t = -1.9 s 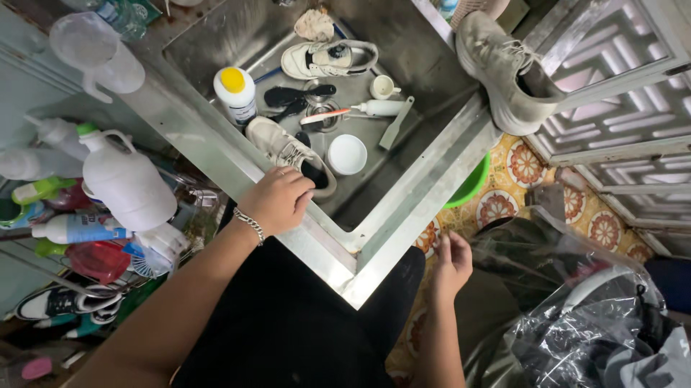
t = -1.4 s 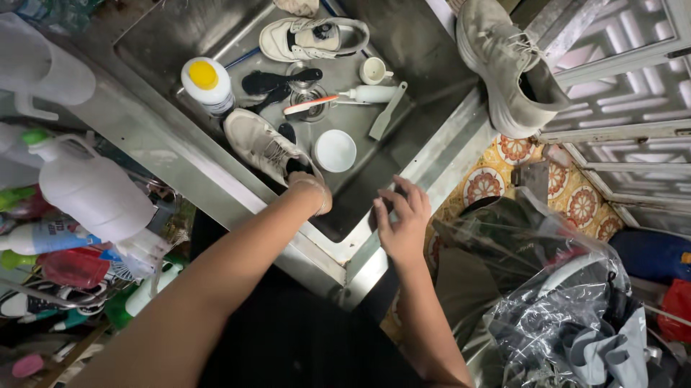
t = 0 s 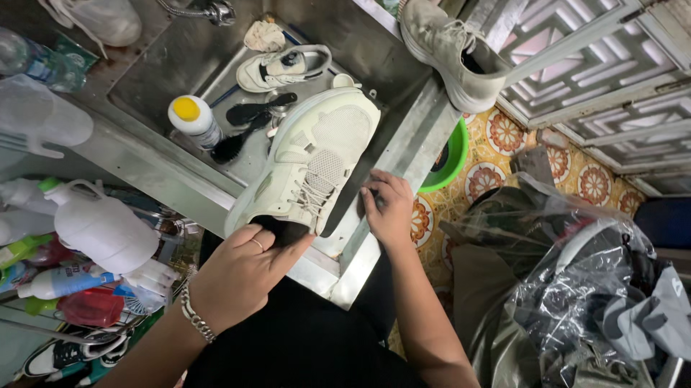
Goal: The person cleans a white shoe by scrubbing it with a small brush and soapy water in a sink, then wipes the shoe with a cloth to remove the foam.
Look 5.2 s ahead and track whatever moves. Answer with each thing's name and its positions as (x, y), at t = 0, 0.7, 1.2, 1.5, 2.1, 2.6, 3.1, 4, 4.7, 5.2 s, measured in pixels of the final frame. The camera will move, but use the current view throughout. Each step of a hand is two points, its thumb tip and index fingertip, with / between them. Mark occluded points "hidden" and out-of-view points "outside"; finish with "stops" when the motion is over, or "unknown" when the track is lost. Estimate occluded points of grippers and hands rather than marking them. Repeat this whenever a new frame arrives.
white sneaker with tan and black sole: (310, 167) (185, 169) (182, 167) (171, 167) (173, 174) (180, 173) (154, 161) (198, 169) (228, 186) (238, 183)
pale long-handled scrub brush: (372, 108) (372, 108) (372, 108) (372, 108) (372, 108) (372, 108) (365, 112) (325, 152) hidden hidden
orange and white brush: (301, 123) (301, 123) (301, 123) (301, 123) (290, 111) (298, 119) (301, 130) stops
left hand: (269, 265)/(309, 232) (173, 264)/(202, 210) (175, 235)/(144, 211) (177, 215)/(142, 205) (182, 221)/(154, 213) (155, 213)/(145, 214) (163, 211)/(146, 199) (221, 237)/(176, 182) (233, 253)/(197, 199) (218, 244)/(209, 213)
right hand: (365, 191)/(367, 188) (363, 173)/(365, 167) (266, 160)/(262, 150) (293, 135)/(294, 126) (301, 127)/(307, 106) (278, 141)/(273, 125) (358, 112)/(361, 109) (340, 161)/(339, 156) (333, 160)/(332, 156) (332, 161)/(332, 157)

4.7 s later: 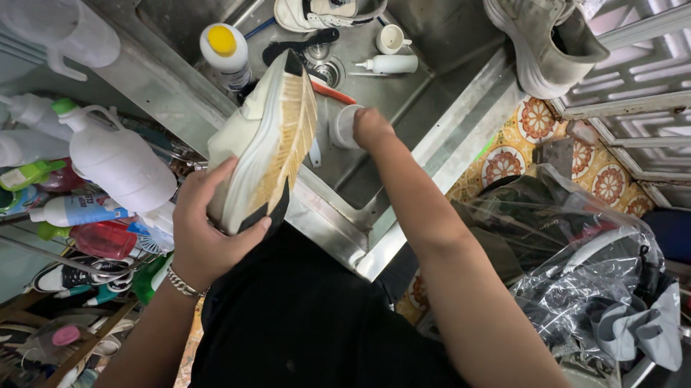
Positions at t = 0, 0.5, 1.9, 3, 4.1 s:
white sneaker with tan and black sole: (265, 145) (274, 143) (279, 153) (355, 187) (352, 190)
pale long-handled scrub brush: hidden hidden (347, 159) (376, 211) (387, 211)
small white bowl: (344, 127) (344, 127) (342, 161) hidden hidden
left hand: (265, 219)/(234, 157) (248, 207)/(245, 174) (269, 208)/(244, 169) (345, 242)/(329, 190) (343, 241)/(331, 189)
right hand: (359, 126)/(358, 122) (359, 128)/(358, 123) (364, 152)/(365, 154) (368, 229)/(376, 206) (388, 226)/(388, 214)

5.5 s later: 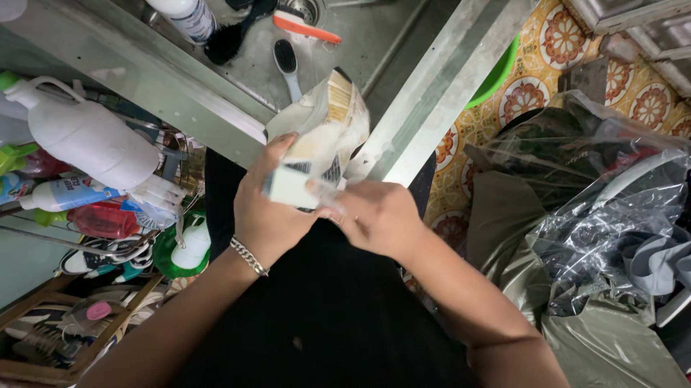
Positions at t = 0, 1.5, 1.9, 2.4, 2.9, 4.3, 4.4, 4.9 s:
white sneaker with tan and black sole: (321, 135) (323, 129) (320, 126) (322, 134) (322, 130) (309, 166) stops
pale long-handled scrub brush: (306, 192) (324, 185) (343, 174) (328, 208) (351, 169) (358, 144) (346, 151) (367, 146)
left hand: (337, 205)/(293, 135) (337, 184)/(301, 138) (330, 195)/(308, 134) (335, 197)/(309, 130) (333, 210)/(308, 144) (291, 235)/(281, 193) (289, 233)/(279, 193) (291, 231)/(276, 196)
right hand: (344, 196)/(336, 184) (344, 201)/(341, 182) (357, 192)/(352, 173) (358, 210)/(360, 209) (356, 194)/(359, 175) (364, 176)/(360, 162) (359, 188)/(355, 179) (368, 175)/(369, 171)

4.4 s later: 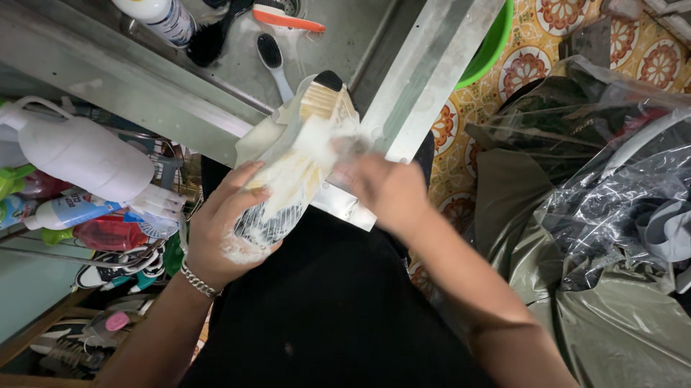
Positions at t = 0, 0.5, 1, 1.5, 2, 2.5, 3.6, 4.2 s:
pale long-handled scrub brush: (329, 145) (349, 138) (331, 179) (351, 150) (364, 143) (324, 147) (310, 174) (324, 178)
right hand: (346, 182)/(341, 173) (353, 167)/(355, 163) (360, 190)/(350, 173) (356, 186)/(355, 171) (360, 178)/(363, 165) (339, 163)/(334, 142) (340, 184)/(333, 163) (352, 186)/(346, 174)

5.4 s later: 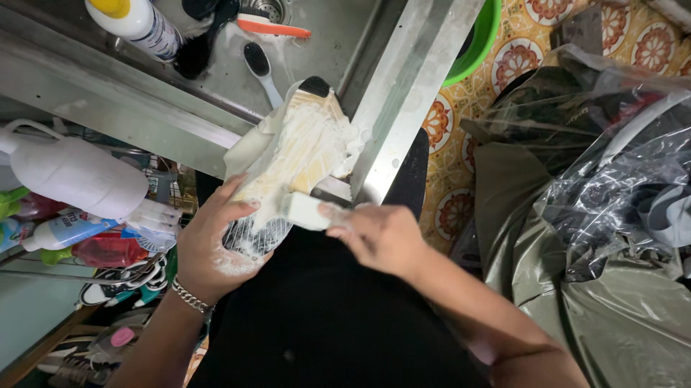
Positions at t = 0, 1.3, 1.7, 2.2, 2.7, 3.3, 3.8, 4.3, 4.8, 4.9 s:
white sneaker with tan and black sole: (286, 167) (281, 171) (300, 122) (213, 112) (219, 125) (225, 114) (251, 119) (257, 116) (252, 112) (265, 129)
pale long-handled scrub brush: (315, 213) (337, 133) (368, 106) (302, 32) (318, 53) (338, 78) (322, 77) (310, 109) (296, 107) (314, 98)
left hand: (275, 241)/(252, 201) (274, 236)/(254, 208) (300, 222)/(255, 209) (231, 116)/(167, 37) (230, 121)/(138, 42) (257, 102)/(217, 30) (209, 67)/(239, 50) (224, 69)/(249, 50) (227, 69)/(241, 43) (228, 72)/(253, 52)
right hand: (353, 213)/(341, 211) (345, 160)/(339, 139) (332, 137)/(332, 117) (316, 92)/(298, 41) (301, 107)/(305, 106) (345, 128)/(353, 73) (329, 113)/(335, 127) (320, 148)/(316, 130) (314, 163)/(310, 143) (323, 141)/(318, 124)

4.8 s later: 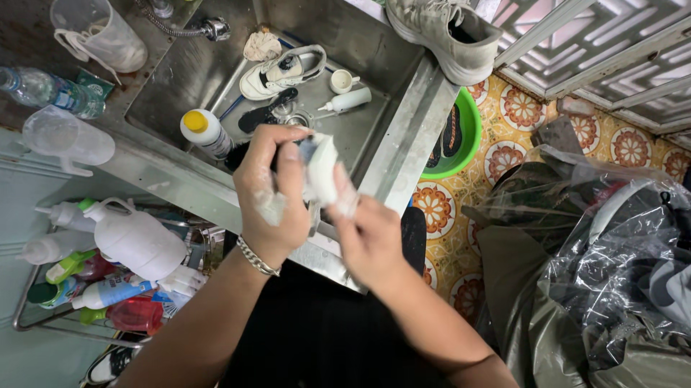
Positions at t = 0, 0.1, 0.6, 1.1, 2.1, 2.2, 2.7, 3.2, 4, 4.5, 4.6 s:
white sneaker with tan and black sole: (302, 172) (309, 183) (306, 165) (304, 171) (302, 161) (301, 148) (298, 163) (304, 148) (301, 152) (298, 166) (307, 167)
pale long-handled scrub brush: (326, 175) (339, 169) (327, 190) (339, 159) (332, 174) (321, 193) (324, 207) (329, 174) (330, 196) (329, 211) (337, 187)
left hand: (291, 147)/(299, 134) (291, 149)/(305, 139) (288, 146)/(295, 133) (301, 155)/(291, 131) (299, 142)/(288, 119) (298, 138)/(287, 112) (290, 141)/(284, 122) (299, 136)/(294, 118) (291, 138)/(286, 108) (284, 150)/(276, 120) (298, 152)/(292, 125)
right hand: (339, 214)/(336, 199) (345, 200)/(342, 187) (335, 221)/(333, 202) (338, 179)/(339, 185) (335, 198)/(335, 182) (326, 212)/(324, 212) (337, 219)/(326, 207) (333, 203)/(330, 201) (330, 214)/(331, 197) (331, 224)/(332, 202) (339, 208)/(340, 190)

